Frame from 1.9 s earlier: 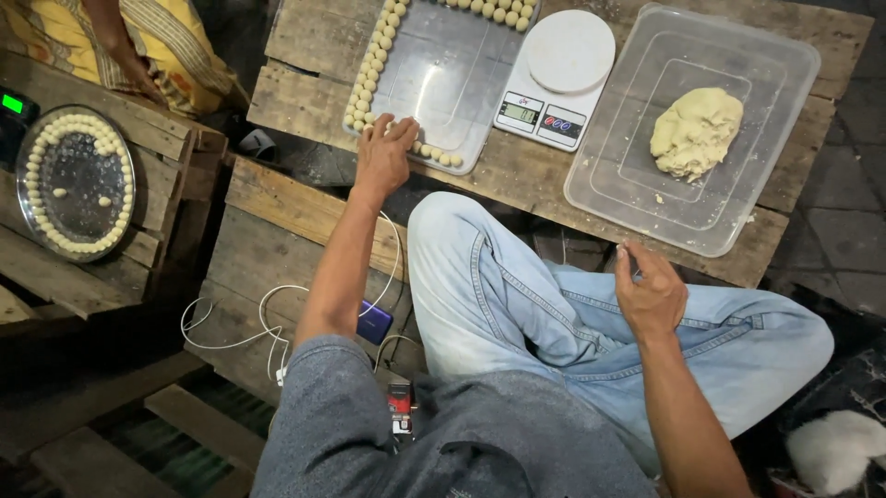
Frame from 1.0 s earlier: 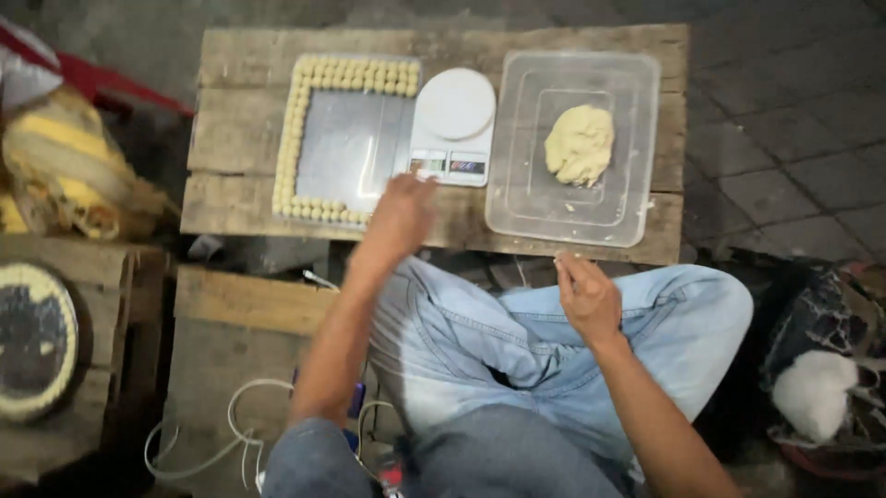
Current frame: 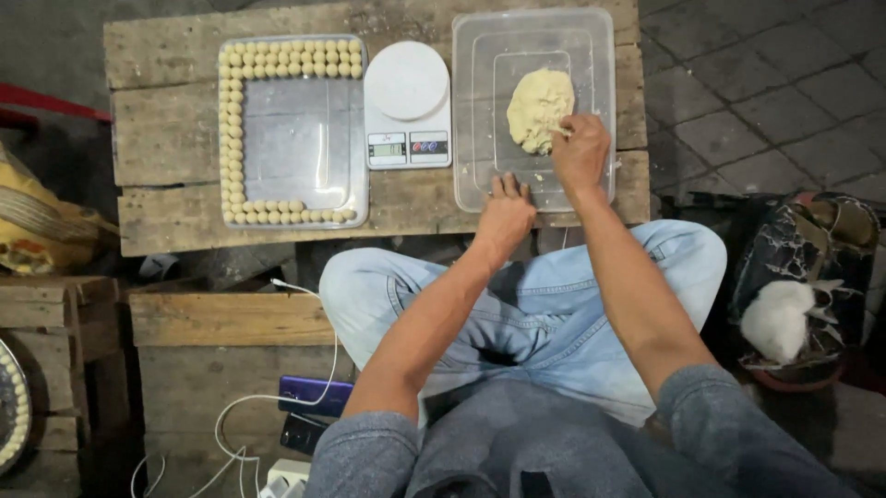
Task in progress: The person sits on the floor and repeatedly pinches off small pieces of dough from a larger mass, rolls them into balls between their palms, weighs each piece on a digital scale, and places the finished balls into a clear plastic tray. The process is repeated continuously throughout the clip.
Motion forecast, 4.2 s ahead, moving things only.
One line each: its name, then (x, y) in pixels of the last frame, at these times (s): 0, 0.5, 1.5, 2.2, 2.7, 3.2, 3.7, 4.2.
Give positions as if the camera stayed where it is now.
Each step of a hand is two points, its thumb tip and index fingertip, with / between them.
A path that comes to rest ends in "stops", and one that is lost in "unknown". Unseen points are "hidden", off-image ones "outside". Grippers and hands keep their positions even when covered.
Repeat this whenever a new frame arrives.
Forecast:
small dough piece rolled into a ball (first): (562, 130) (556, 155) (508, 142) (412, 84) (409, 82) (409, 82) (401, 83) (518, 95)
left hand: (522, 203)/(523, 185) (521, 201)/(521, 186) (511, 144)/(505, 141) (408, 88)/(405, 81) (499, 115)/(497, 107) (470, 115)/(467, 113) (407, 94)/(404, 77) (508, 95)/(513, 98)
right hand: (556, 134)/(563, 124) (554, 165)/(560, 146) (541, 148)/(539, 111) (550, 120)/(550, 103) (559, 115)/(560, 111) (557, 112)/(557, 115) (553, 115)/(554, 114) (521, 104)/(523, 82)

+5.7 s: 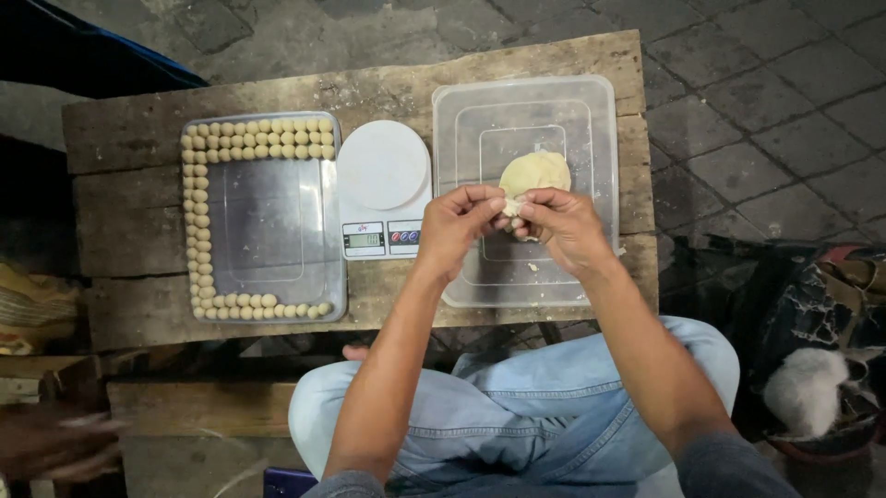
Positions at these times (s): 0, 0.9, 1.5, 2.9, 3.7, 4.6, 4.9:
small dough piece rolled into a ball (first): (511, 208) (481, 187) (486, 184) hidden hidden (512, 272) (510, 242)
left hand: (501, 202)/(500, 191) (474, 184)/(480, 177) (481, 189)/(478, 178) (468, 241)/(508, 211) (483, 228)/(529, 208) (504, 223)/(538, 220) (519, 256)/(532, 229)
right hand: (521, 209)/(523, 199) (540, 191)/(546, 180) (527, 213)/(533, 204) (477, 280)/(495, 214) (468, 302)/(480, 240) (522, 250)/(531, 181) (621, 273)/(612, 210)

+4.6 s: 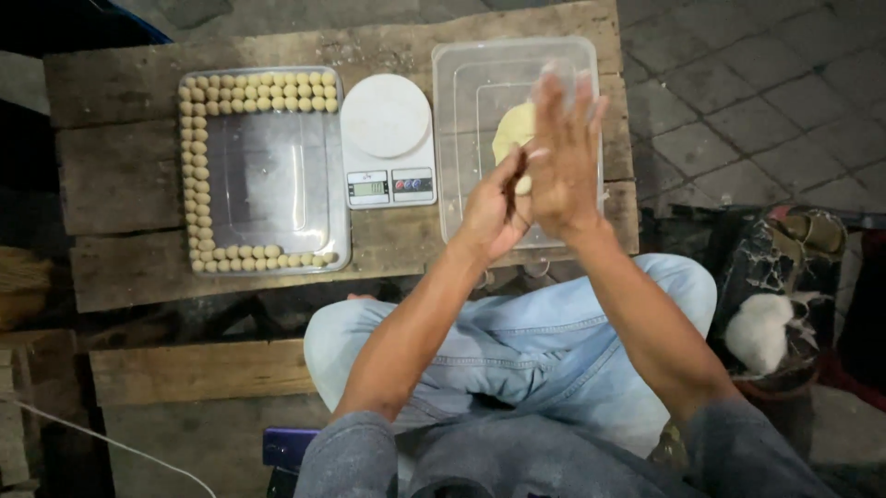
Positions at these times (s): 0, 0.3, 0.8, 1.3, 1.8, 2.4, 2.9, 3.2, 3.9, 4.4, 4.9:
small dough piece rolled into a ball (first): (523, 184) (518, 163) (382, 199) (266, 230) (282, 247) hidden hidden hidden (287, 248) stops
small dough piece rolled into a ball (second): hidden hidden hidden hidden hidden hidden hidden hidden hidden (548, 185) (532, 194)
left hand: (511, 146)/(542, 142) (526, 176)/(537, 151) (466, 149)/(470, 135) (274, 230)/(264, 215) (281, 250)/(289, 238) (282, 248)/(285, 239) (273, 261)/(284, 240) (281, 264)/(286, 234) (512, 240)/(506, 230) (514, 233)/(513, 240) (538, 217)/(527, 196)
right hand: (537, 151)/(546, 86) (621, 173)/(611, 122) (594, 174)/(581, 158) (600, 166)/(575, 161) (597, 162)/(575, 164) (581, 166)/(572, 166) (581, 166)/(574, 165) (582, 166)/(583, 159) (542, 182)/(562, 166) (541, 193)/(550, 187) (550, 200)/(536, 194)

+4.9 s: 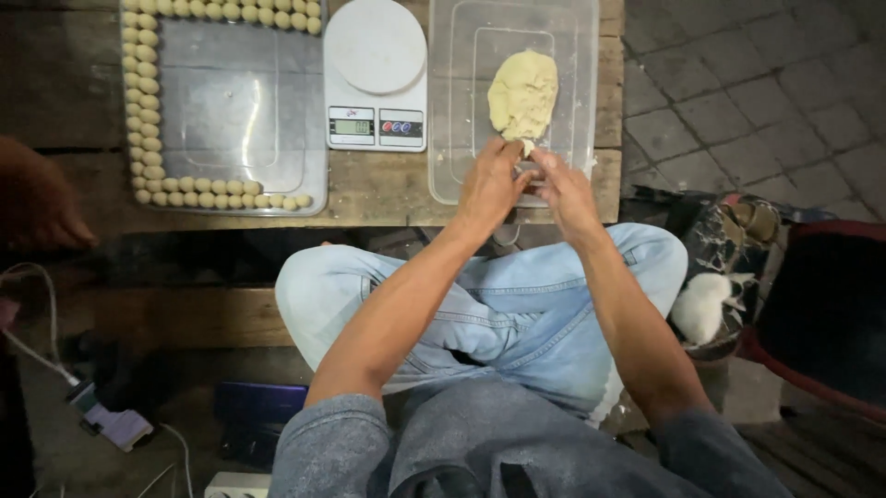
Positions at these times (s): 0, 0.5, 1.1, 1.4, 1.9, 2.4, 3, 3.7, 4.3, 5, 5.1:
small dough piece rolled into a ball (second): (527, 147) (410, 59) (386, 48) (386, 48) (386, 48) (442, 58) (517, 71) (519, 69) (527, 93) (531, 96) (532, 85)
left hand: (531, 172)/(522, 148) (411, 61)/(404, 51) (524, 205)/(510, 200) (528, 204)/(518, 209) (483, 140)/(482, 142) (390, 55)/(399, 54) (518, 55)/(515, 41) (531, 68)/(526, 49) (540, 79)/(539, 49) (528, 81)/(528, 86) (527, 70)/(526, 80)
right hand: (546, 154)/(530, 148) (585, 138)/(550, 143) (550, 142)/(558, 144) (545, 143)/(546, 148) (547, 140)/(546, 147) (543, 129)/(543, 127) (528, 74)/(529, 68) (528, 69)/(528, 62) (531, 91)/(530, 88) (529, 111)/(533, 84) (529, 96)/(537, 76)

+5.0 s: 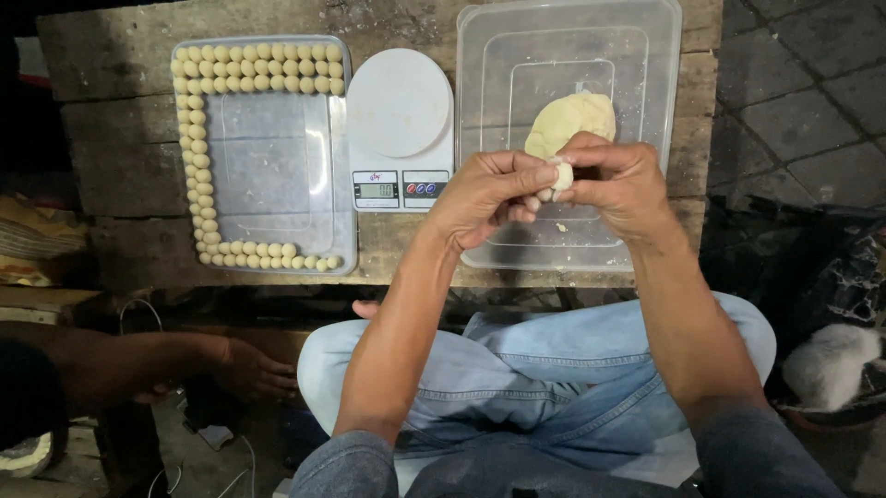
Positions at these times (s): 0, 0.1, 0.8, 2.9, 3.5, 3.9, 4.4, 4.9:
small dough piece rolled into a ball (second): (561, 176) (562, 162) (559, 146) hidden (425, 163) (279, 230) (299, 241) hidden
left hand: (549, 172)/(554, 171) (547, 160)/(551, 163) (551, 144)/(561, 133) (580, 204)/(613, 181) (448, 177)/(445, 157) (284, 234)/(284, 218) (298, 248)/(297, 235) (280, 262)/(298, 242)
right hand: (557, 195)/(563, 162) (557, 177)/(569, 152) (542, 167)/(553, 158) (576, 210)/(610, 127) (657, 225)/(658, 191) (616, 199)/(603, 182) (616, 189)/(603, 182) (615, 190)/(603, 185)

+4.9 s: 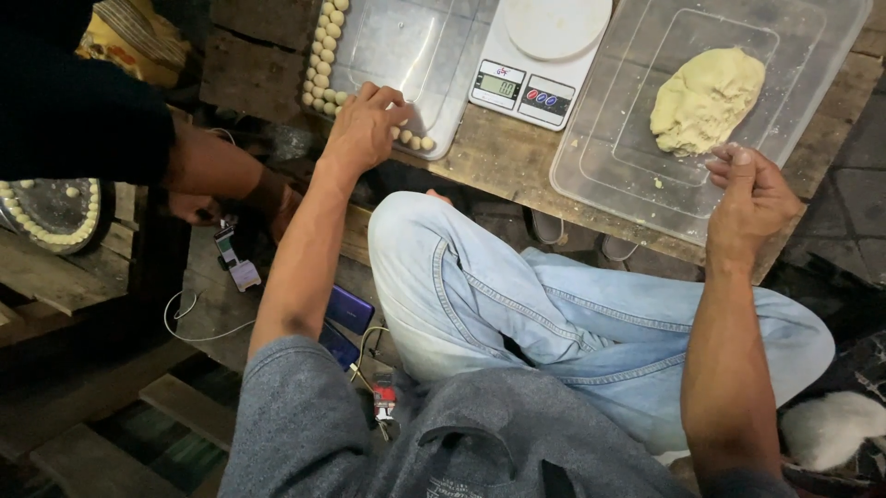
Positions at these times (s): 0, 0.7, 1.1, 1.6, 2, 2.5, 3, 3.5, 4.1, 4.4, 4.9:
small irregular dough piece: hidden hidden hidden hidden (699, 145) (696, 157) (681, 123) (577, 15) (566, 14) stops
left hand: (380, 125)/(403, 113) (384, 134)/(413, 110) (536, 154)/(563, 110) (640, 196)/(684, 128) (663, 191)/(690, 129) (663, 192)/(687, 127) (689, 135)/(695, 102) (569, 25)/(568, 2) (689, 148)/(680, 138) (669, 117)/(673, 107) (566, 28)/(572, 9)
right hand: (744, 151)/(729, 146) (747, 153)/(737, 147) (691, 147)/(737, 134) (692, 138)/(723, 128) (702, 147)/(719, 133) (705, 156)/(715, 145) (720, 146)/(703, 121) (756, 125)/(731, 113) (746, 120)/(739, 129) (755, 125)/(745, 127) (717, 128)/(719, 126)

